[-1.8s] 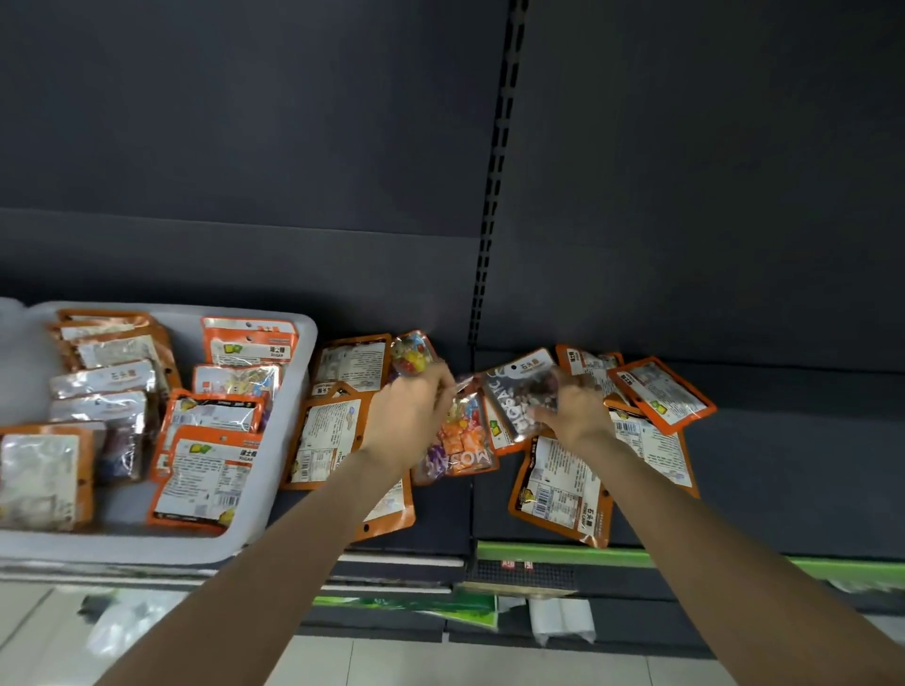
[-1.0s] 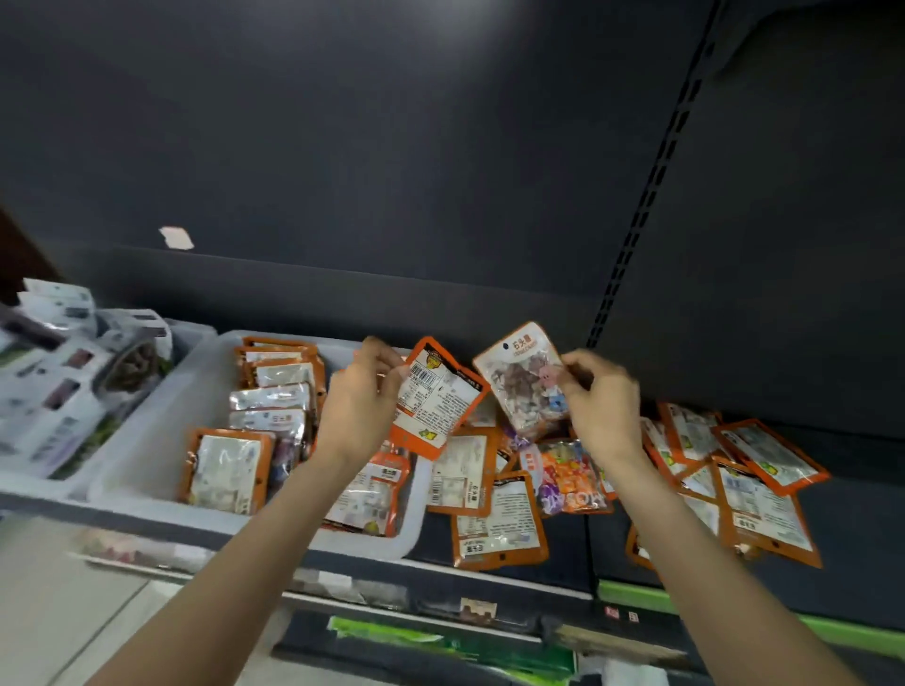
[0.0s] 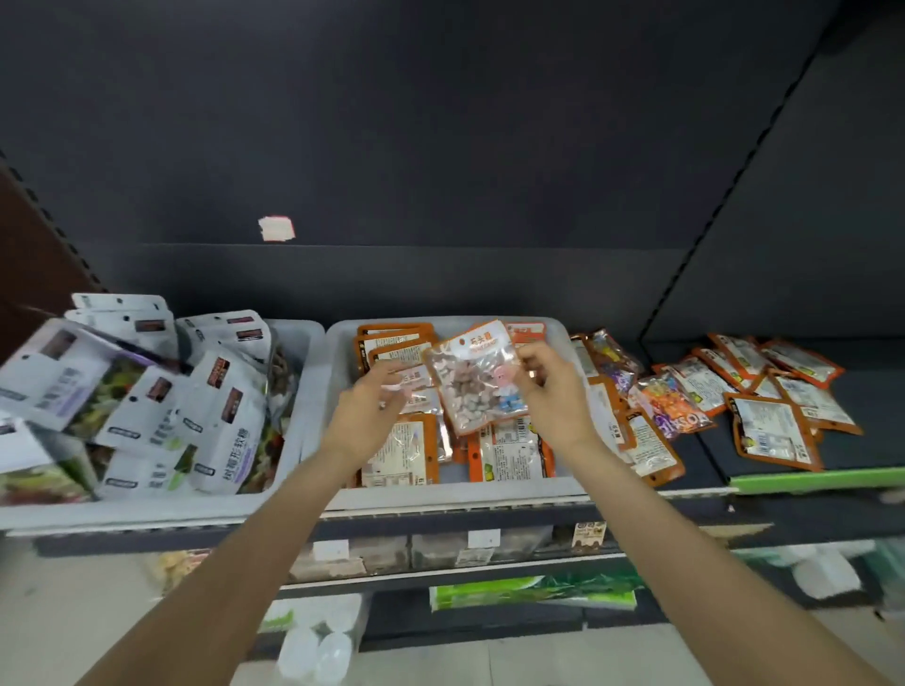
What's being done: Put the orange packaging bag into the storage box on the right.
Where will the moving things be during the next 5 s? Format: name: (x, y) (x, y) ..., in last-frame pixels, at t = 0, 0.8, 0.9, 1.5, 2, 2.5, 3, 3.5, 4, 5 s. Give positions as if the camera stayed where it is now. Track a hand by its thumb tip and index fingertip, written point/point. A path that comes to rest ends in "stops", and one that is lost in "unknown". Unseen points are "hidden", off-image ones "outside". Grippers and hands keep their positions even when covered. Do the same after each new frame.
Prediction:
brown-orange stone candy bag: (477, 375) (361, 453) (361, 453) (361, 453) (361, 453) (361, 453) (361, 453) hidden hidden hidden
brown-orange stone candy bag: (605, 413) (605, 413) (605, 413) (605, 413) (590, 415) (608, 400) (610, 354) (397, 432) (381, 451) (359, 454)
brown-orange stone candy bag: (648, 448) (648, 448) (648, 448) (648, 448) (647, 443) (702, 407) (674, 349) (502, 387) (427, 388) (408, 431)
left hand: (404, 388)/(403, 359) (439, 397)/(439, 368) (496, 386)/(495, 355) (631, 430)/(595, 377) (621, 445)/(597, 401) (639, 399)/(638, 382) (587, 325)/(585, 326) (345, 407)/(356, 407) (330, 429)/(342, 418) (481, 402)/(479, 372)
right hand: (509, 369)/(505, 364) (540, 393)/(533, 369) (591, 400)/(583, 378) (648, 420)/(646, 378) (656, 399)/(652, 405) (729, 376)/(729, 382) (711, 326)/(719, 332) (546, 357)/(547, 363) (479, 371)/(473, 371) (540, 401)/(531, 384)

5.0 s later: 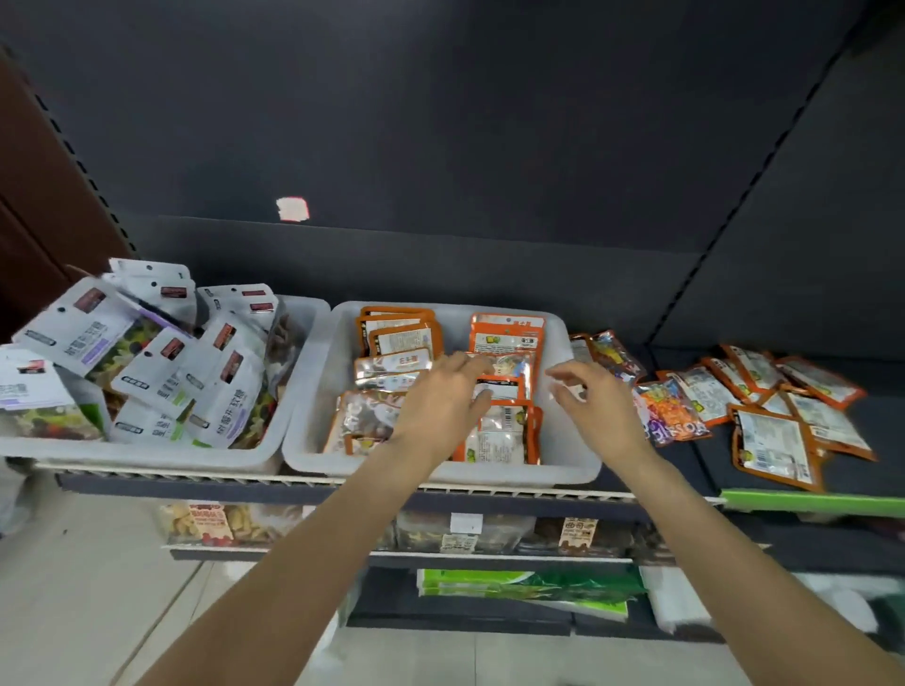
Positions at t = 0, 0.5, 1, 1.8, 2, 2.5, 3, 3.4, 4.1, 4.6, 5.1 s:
brown-orange stone candy bag: (423, 407) (416, 424) (416, 424) (416, 424) (416, 424) hidden hidden hidden hidden hidden hidden
brown-orange stone candy bag: (629, 416) (629, 416) (629, 416) (643, 446) (671, 410) (601, 343) (386, 369) (406, 392) (398, 391) stops
brown-orange stone candy bag: (587, 356) (587, 356) (587, 356) (634, 362) (671, 357) (638, 316) (470, 355) (481, 353) (413, 416) (404, 418) (404, 418)
colorful Mosaic candy bag: (615, 356) (615, 356) (615, 356) (615, 356) (615, 356) (615, 356) (615, 356) (615, 356) (615, 356) (615, 356) (644, 401)
left hand: (491, 381)/(492, 353) (642, 384)/(627, 354) (630, 403)/(599, 360) (633, 391)/(638, 378) (669, 368)/(676, 364) (597, 303)/(611, 299) (358, 348)/(361, 343) (358, 368)/(373, 370) (383, 386)/(383, 363) (516, 368)/(516, 334) (666, 405)/(647, 371)
right hand: (550, 386)/(543, 370) (657, 386)/(649, 355) (657, 401)/(648, 368) (667, 374)/(664, 371) (704, 346)/(697, 345) (673, 288)/(659, 284) (501, 327)/(491, 326) (516, 326)/(507, 325) (434, 401)/(431, 396) (582, 392)/(580, 371) (719, 409)/(724, 376)

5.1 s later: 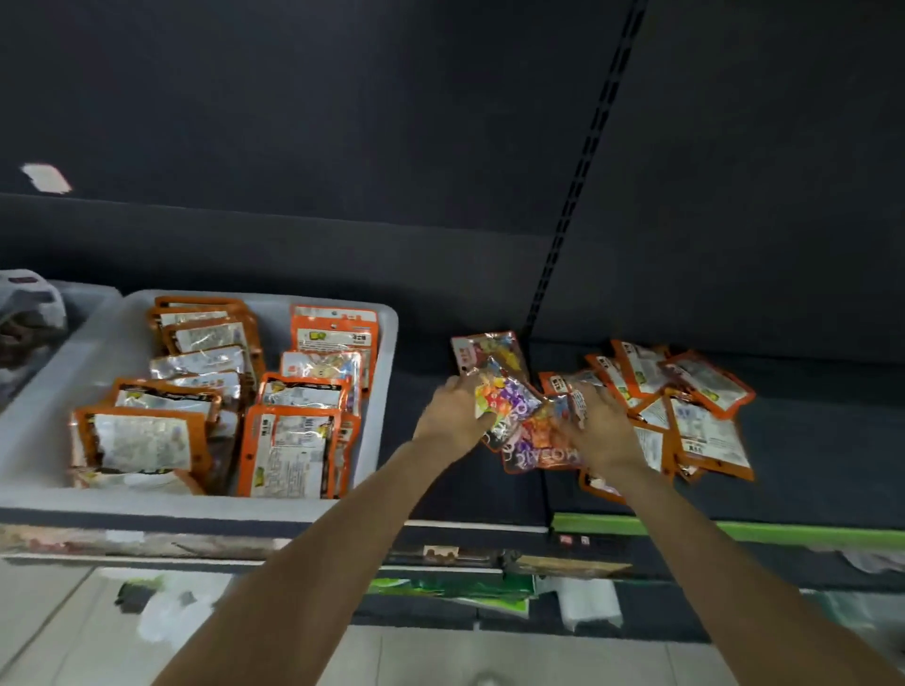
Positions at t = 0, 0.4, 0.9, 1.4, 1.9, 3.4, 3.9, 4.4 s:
colorful Mosaic candy bag: (502, 402) (503, 402) (495, 360) (326, 382) hidden hidden hidden hidden
orange Mosaic candy bag: (542, 441) (551, 434) (561, 412) (416, 343) (309, 443) (324, 449) stops
pink and yellow candy bag: (489, 354) (489, 354) (489, 354) (489, 354) (489, 354) (507, 365) (466, 325) (291, 324)
bright orange candy bag: (568, 392) (568, 392) (568, 392) (568, 392) (568, 392) (581, 398) (540, 363) (342, 388)
left hand: (491, 414)/(481, 373) (486, 418)/(459, 377) (455, 342)/(461, 334) (267, 348)/(281, 346) (273, 387)/(289, 386) (473, 366)/(475, 354) (423, 323)/(442, 309) (190, 312)/(220, 303)
right hand: (554, 416)/(570, 377) (546, 442)/(565, 376) (570, 380)/(568, 382) (461, 315)/(457, 319) (346, 407)/(338, 396) (561, 383)/(557, 362) (552, 324)/(552, 323) (384, 344)/(373, 349)

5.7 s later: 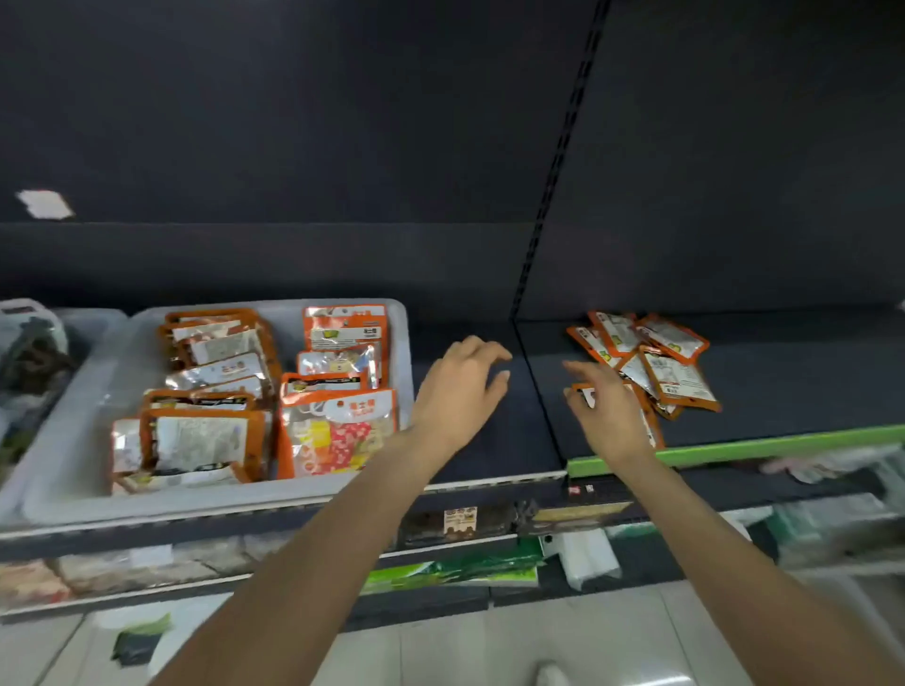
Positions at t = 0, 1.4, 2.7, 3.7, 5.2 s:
brown-orange stone candy bag: (629, 417) (596, 325) (134, 328) (182, 395) hidden
brown-orange stone candy bag: (638, 373) (651, 361) (215, 340) (201, 355) hidden
brown-orange stone candy bag: (679, 380) (679, 380) (679, 380) (679, 380) (653, 384)
left hand: (504, 366)/(506, 349) (547, 313)/(553, 313) (85, 324)/(89, 318) (149, 377)/(175, 366) (630, 366)/(618, 344)
right hand: (567, 387)/(564, 359) (646, 336)/(637, 334) (261, 304)/(267, 302) (238, 318)/(243, 310) (678, 371)/(682, 346)

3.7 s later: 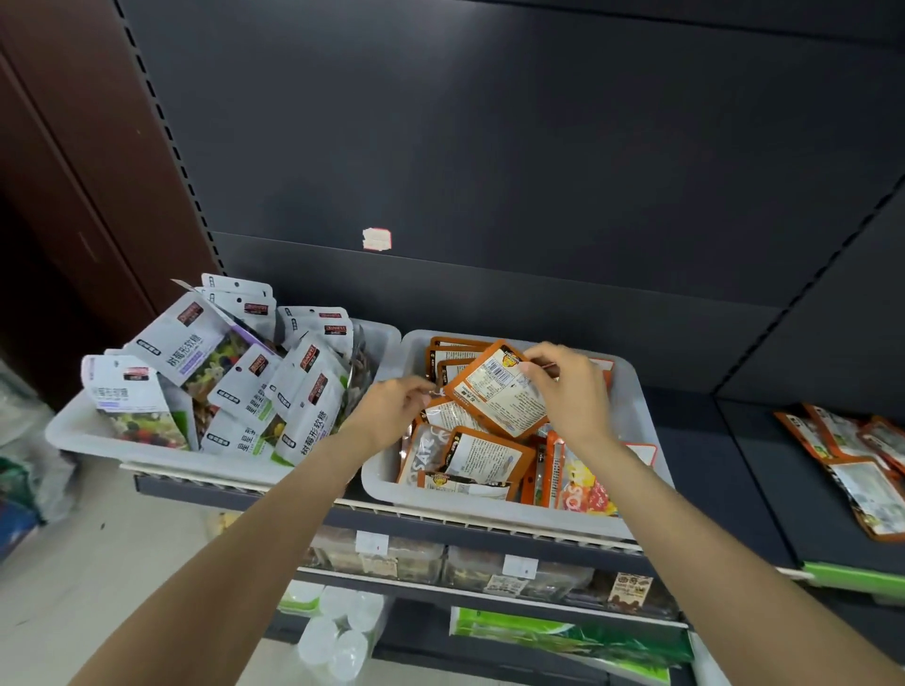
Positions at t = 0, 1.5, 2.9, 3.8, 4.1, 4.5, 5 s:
brown-orange stone candy bag: (873, 496) (863, 497) (809, 402) (474, 402) (493, 411) stops
bright orange candy bag: (885, 441) (885, 441) (826, 423) (577, 384) (573, 394) (576, 410) (548, 417)
left hand: (422, 396)/(434, 389) (860, 471)/(838, 444) (795, 382)/(808, 381) (445, 375)/(456, 380) (487, 382)/(484, 359) (523, 398)/(515, 374) (687, 390)/(678, 375)
right hand: (520, 362)/(518, 353) outside (896, 401)/(888, 402) (615, 357)/(608, 362) (607, 370)/(597, 371) (619, 404)/(608, 387) (733, 403)/(720, 382)

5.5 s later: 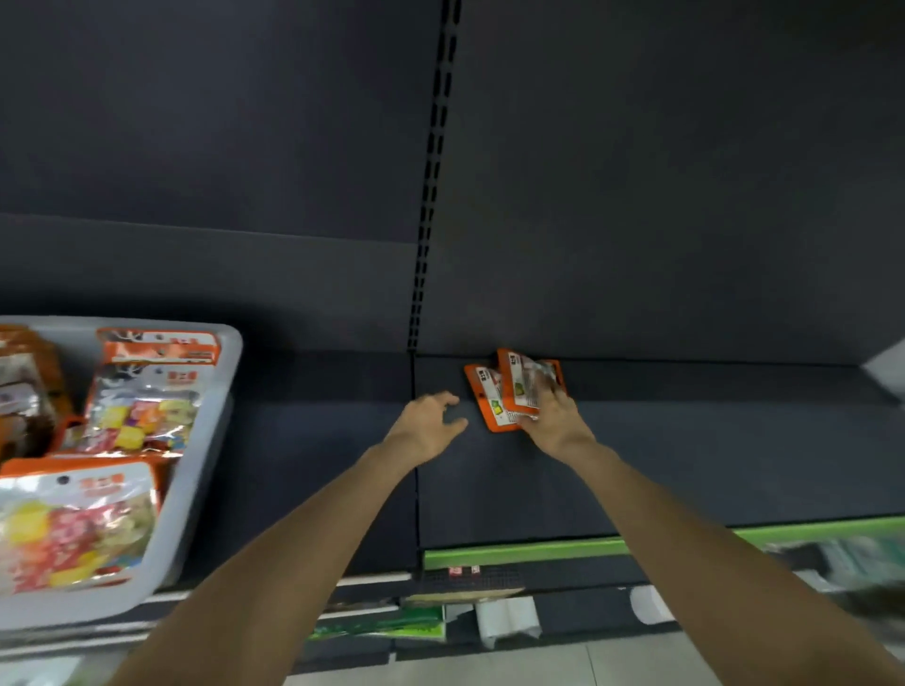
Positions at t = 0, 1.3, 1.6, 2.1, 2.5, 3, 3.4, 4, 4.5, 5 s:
bright orange candy bag: (527, 382) (399, 411) (359, 392) (92, 353) (87, 356) (124, 356) (141, 374) (158, 372) (159, 376) (130, 398)
bright orange candy bag: (492, 397) (517, 444) (454, 409) (211, 322) (121, 387) (113, 418) (134, 431) stops
left hand: (466, 419)/(456, 398) (374, 394)/(387, 385) (315, 373)/(333, 360) outside/(25, 309) (29, 336)/(33, 329) (65, 373)/(103, 363) (69, 386)/(91, 368) (106, 390)/(113, 349) (94, 398)/(108, 359) (62, 424)/(80, 403)
right hand: (518, 414)/(539, 368) (486, 406)/(491, 404) (456, 384)/(462, 387) (235, 275)/(238, 285) (129, 342)/(128, 333) (129, 381)/(120, 324) (148, 398)/(167, 406) (164, 382)/(190, 337) (179, 368)/(196, 358) (156, 394)/(173, 391)

